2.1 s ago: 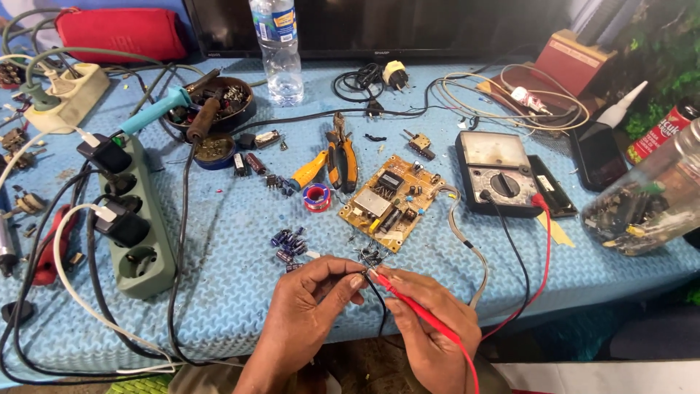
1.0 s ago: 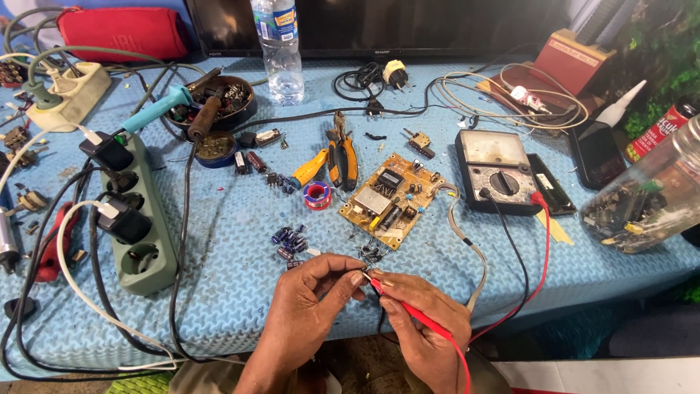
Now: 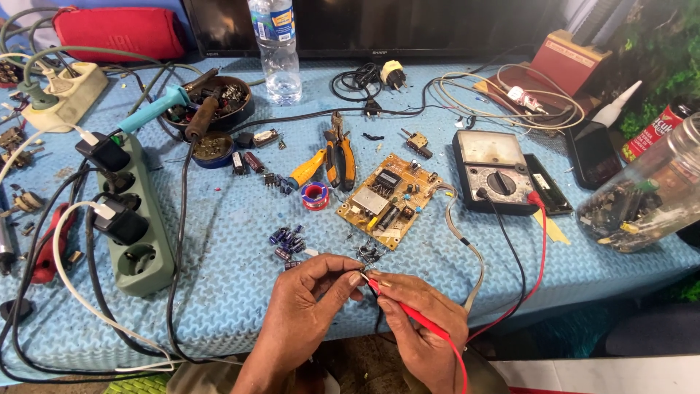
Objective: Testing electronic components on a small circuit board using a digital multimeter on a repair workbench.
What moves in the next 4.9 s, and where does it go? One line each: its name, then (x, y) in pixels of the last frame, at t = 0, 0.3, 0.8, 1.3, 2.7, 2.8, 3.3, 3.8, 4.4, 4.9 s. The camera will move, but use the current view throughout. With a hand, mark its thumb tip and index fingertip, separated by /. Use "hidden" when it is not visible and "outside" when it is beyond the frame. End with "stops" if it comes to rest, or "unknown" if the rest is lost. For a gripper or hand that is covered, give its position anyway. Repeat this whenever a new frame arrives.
red multimeter probe: (408, 310) (408, 310) (410, 311) (410, 309) (407, 295) stops
small black transistor: (362, 269) (362, 270) (362, 270) (361, 270) (363, 270) (362, 269) (287, 233) (277, 195) hidden hidden
left hand: (357, 277)/(363, 274) (357, 277)/(363, 275) (356, 279)/(361, 273) (355, 279)/(361, 272) (355, 277)/(361, 270) (354, 275)/(359, 268) (283, 243)/(284, 230) (274, 207)/(276, 191) (282, 192)/(280, 199) (274, 189)/(277, 175)
right hand: (381, 298)/(378, 287) (381, 297)/(378, 287) (381, 297)/(379, 286) (384, 297)/(380, 286) (364, 297)/(370, 272) (367, 293)/(370, 273) (368, 290)/(373, 276) stops

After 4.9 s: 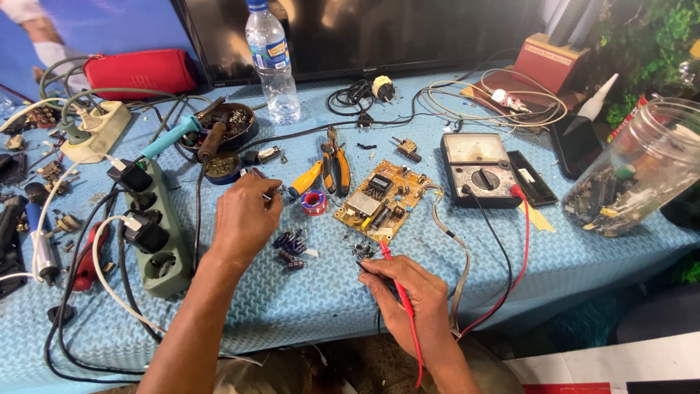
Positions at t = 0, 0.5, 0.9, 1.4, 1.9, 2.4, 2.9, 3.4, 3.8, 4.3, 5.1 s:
small black transistor: (280, 189) (320, 225) (338, 246) (331, 247) (340, 256) (343, 265) (354, 271) (358, 272) (356, 274) stops
left hand: (278, 197)/(280, 184) (316, 235)/(321, 225) (339, 260)/(338, 242) (331, 257)/(332, 245) (341, 267)/(335, 253) (345, 275)/(339, 261) (353, 275)/(352, 266) (355, 277)/(355, 269) (354, 279)/(353, 267) (349, 276)/(351, 260) (350, 275)/(353, 265)

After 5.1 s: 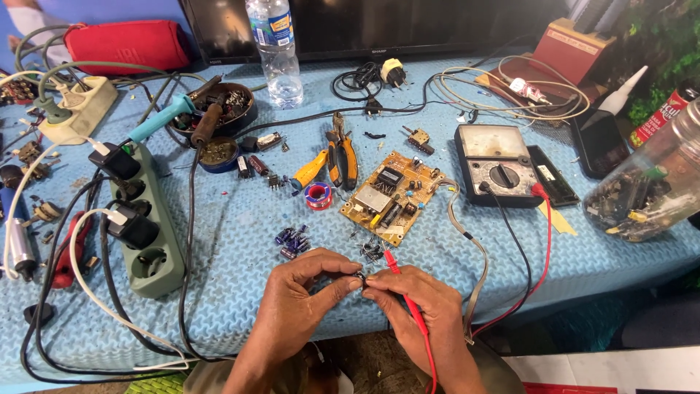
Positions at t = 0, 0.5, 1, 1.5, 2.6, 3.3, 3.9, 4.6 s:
red multimeter probe: (405, 291) (415, 291) (405, 307) (403, 305) (404, 306) (402, 305) (402, 305) (403, 292)
small black transistor: (361, 276) (358, 273) (359, 271) (358, 270) (357, 270) (357, 270) (358, 270) (350, 262)
right hand: (365, 297)/(367, 280) (392, 288)/(382, 261) (378, 297)/(373, 279) (378, 295)/(369, 278) (378, 296)/(370, 281) (378, 294)/(368, 281) (377, 295)/(369, 281) (366, 287)/(367, 270)

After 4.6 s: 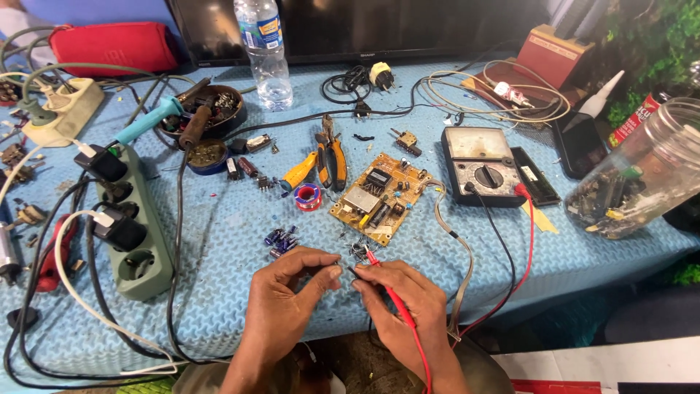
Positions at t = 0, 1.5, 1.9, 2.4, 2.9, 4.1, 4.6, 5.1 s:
small black transistor: hidden hidden hidden hidden hidden hidden (322, 213) (350, 246)

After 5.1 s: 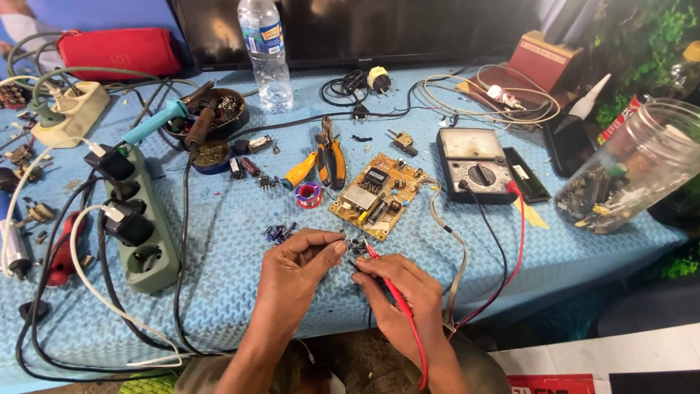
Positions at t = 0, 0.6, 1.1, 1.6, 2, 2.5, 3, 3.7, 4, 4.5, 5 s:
small black transistor: (347, 240) (347, 246) (353, 254) (355, 255) (356, 255) (354, 256) (352, 250) stops
left hand: (342, 246)/(345, 240) (341, 254)/(348, 239) (346, 264)/(355, 249) (347, 263)/(356, 251) (351, 264)/(358, 254) (349, 261)/(354, 256) (345, 258)/(350, 253) stops
right hand: (355, 279)/(356, 263) (358, 279)/(358, 262) (361, 276)/(361, 256) (361, 277)/(361, 258) (359, 277)/(362, 260) (357, 280)/(360, 260) (377, 275)/(366, 252) (364, 280)/(360, 262) stops

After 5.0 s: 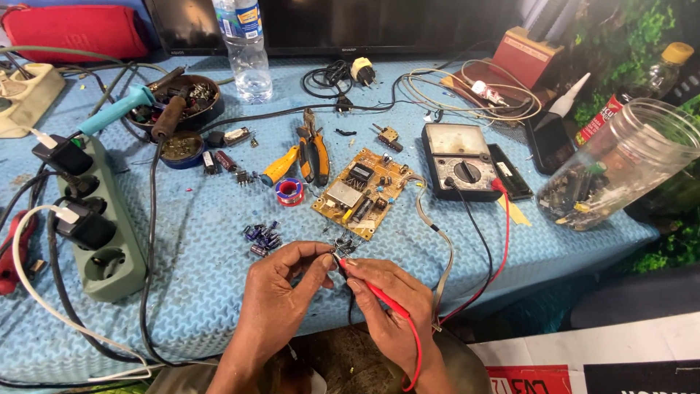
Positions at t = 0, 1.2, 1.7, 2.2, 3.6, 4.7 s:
red multimeter probe: (375, 290) (375, 291) (376, 290) (375, 291) (372, 269) (379, 267)
black multimeter probe: (346, 276) (345, 276) (346, 277) (345, 278) (382, 258) (389, 252)
small black transistor: (334, 253) (333, 253) (334, 253) (333, 254) (331, 249) (234, 188)
left hand: (327, 259)/(333, 254) (328, 260)/(333, 255) (328, 261)/(333, 255) (328, 261)/(334, 256) (326, 259)/(327, 255) (228, 199)/(231, 188)
right hand: (351, 283)/(345, 266) (351, 283)/(345, 268) (352, 285)/(345, 268) (350, 285)/(345, 267) (360, 256)/(357, 242) (369, 255)/(365, 237)

